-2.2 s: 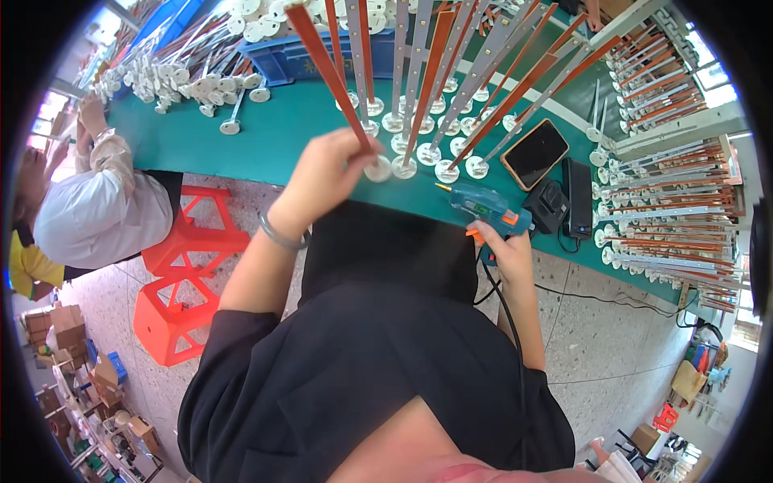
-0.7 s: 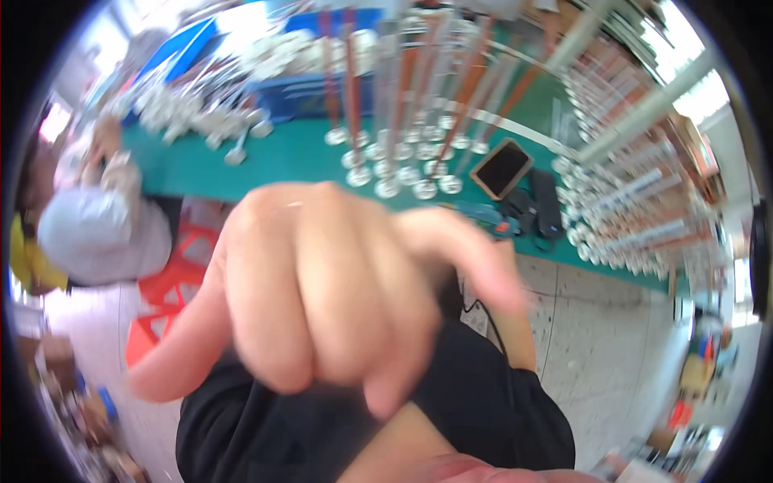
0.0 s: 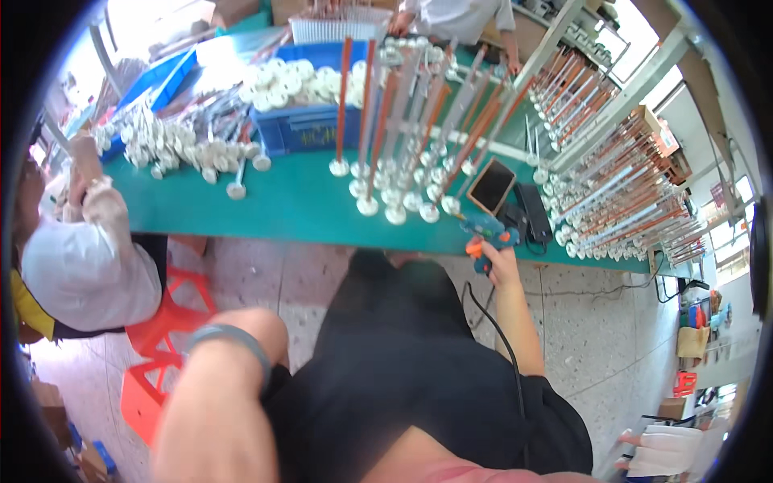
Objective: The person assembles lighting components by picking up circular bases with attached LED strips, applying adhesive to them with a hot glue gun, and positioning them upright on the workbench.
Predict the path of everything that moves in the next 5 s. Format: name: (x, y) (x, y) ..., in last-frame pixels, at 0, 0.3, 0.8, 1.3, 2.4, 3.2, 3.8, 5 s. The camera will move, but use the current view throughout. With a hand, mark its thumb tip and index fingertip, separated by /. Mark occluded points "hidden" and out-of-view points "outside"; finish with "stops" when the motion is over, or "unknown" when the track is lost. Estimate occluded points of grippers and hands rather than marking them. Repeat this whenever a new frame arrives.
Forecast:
teal hot glue gun: (488, 232) (502, 236) (505, 236) (506, 235) (504, 237) (490, 244) (456, 249) (465, 248)
LED strip on round white base: hidden hidden hidden hidden (151, 198) (448, 158) (458, 171) (414, 168)
left hand: outside (300, 212)/(306, 208) (299, 127)/(286, 119) (248, 136)/(246, 134) (164, 217)/(173, 210) (419, 238)/(417, 230) (422, 229)/(420, 226) (419, 225)/(426, 222)
right hand: (481, 243)/(478, 232) (499, 246)/(493, 236) (504, 249)/(495, 245) (508, 253)/(497, 247) (499, 255)/(492, 246) (483, 258)/(480, 242) (455, 265)/(463, 256) (460, 263)/(467, 259)

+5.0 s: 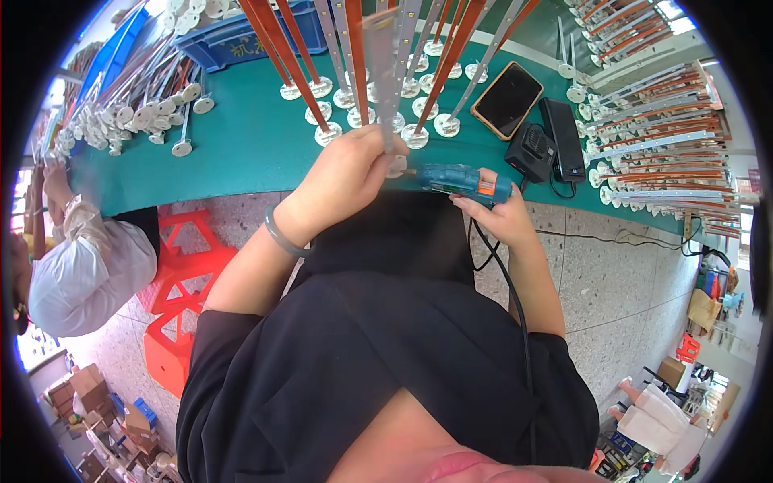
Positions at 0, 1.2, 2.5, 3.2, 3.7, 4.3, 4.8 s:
teal hot glue gun: (463, 182) (453, 181) (488, 175) (494, 175) (495, 176) (492, 178) (483, 177)
LED strip on round white base: (384, 78) (433, 83) (251, 29) (250, 50) stops
left hand: (390, 158)/(400, 154) (386, 158)/(401, 153) (284, 94)/(291, 81) (130, 75)/(131, 70) outside outside/(214, 8) (227, 1)/(197, 9)
right hand: (455, 203)/(466, 195) (447, 199)/(461, 193) (483, 194)/(481, 169) (489, 196)/(488, 170) (487, 196)/(487, 172) (480, 196)/(483, 168) (472, 194)/(477, 172)

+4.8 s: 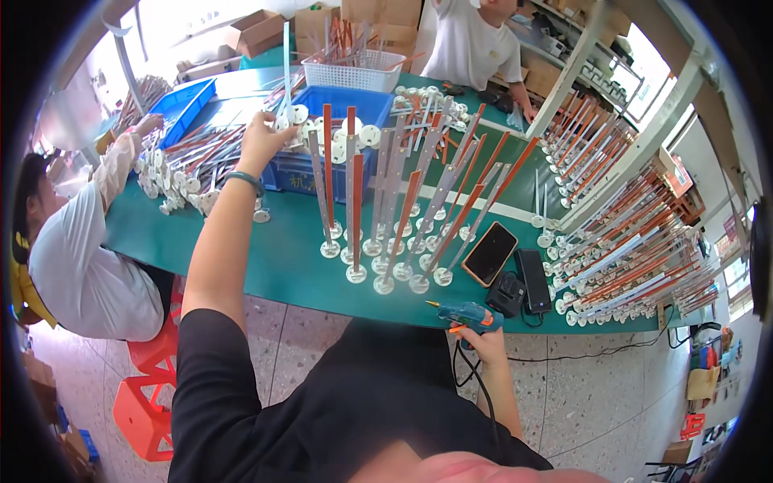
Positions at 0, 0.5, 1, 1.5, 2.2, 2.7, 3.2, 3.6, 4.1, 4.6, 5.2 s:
teal hot glue gun: (467, 316) (467, 315) (468, 316) (468, 319) (453, 316) (436, 319) stops
white LED strip on round base: (286, 72) (301, 81) (301, 81) (301, 81) hidden hidden hidden hidden hidden hidden hidden
LED strip on round white base: hidden hidden (255, 152) (265, 206) (363, 263) (418, 239) (420, 243) (418, 242) (427, 243) (427, 244) (420, 243)
left hand: (294, 131)/(269, 125) (282, 143)/(261, 135) (269, 145)/(264, 148) (284, 237)/(279, 231) (389, 306)/(390, 298) (402, 298)/(403, 291) (400, 299)/(402, 293) (401, 299)/(403, 293) (401, 294)/(408, 288) stops
right hand: (458, 330)/(463, 313) (456, 329)/(460, 315) (456, 328)/(460, 315) (456, 331)/(461, 316) (447, 332)/(449, 320) (435, 336)/(442, 326) (431, 334)/(442, 325) stops

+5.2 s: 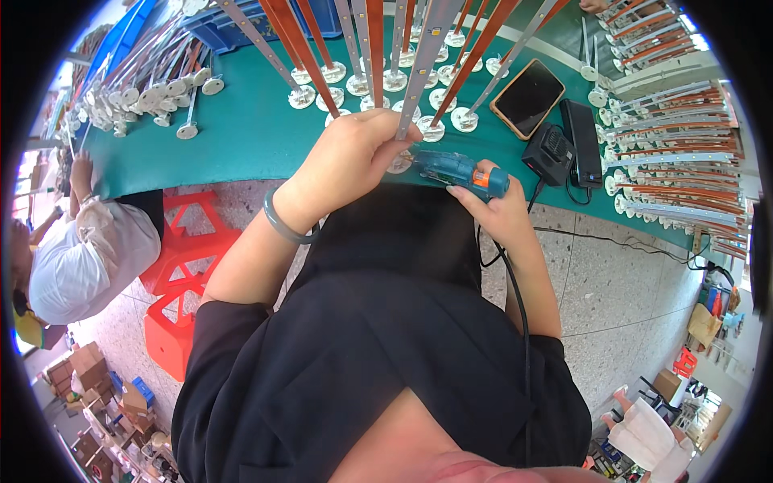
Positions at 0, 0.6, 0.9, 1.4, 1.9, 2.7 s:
teal hot glue gun: (460, 173) (486, 168) (488, 169) (489, 171) (490, 177) (503, 175)
LED strip on round white base: (424, 66) (226, 70) (252, 54) stops
left hand: (404, 145)/(412, 136) (297, 114)/(300, 101) (299, 106)/(303, 96) (300, 113)/(289, 96) (350, 146)/(351, 135) (156, 65)/(148, 66)
right hand: (452, 193)/(468, 185) (480, 184)/(478, 172) (483, 187)/(480, 166) (484, 189)/(482, 169) (483, 196)/(483, 172) (500, 196)/(500, 168)

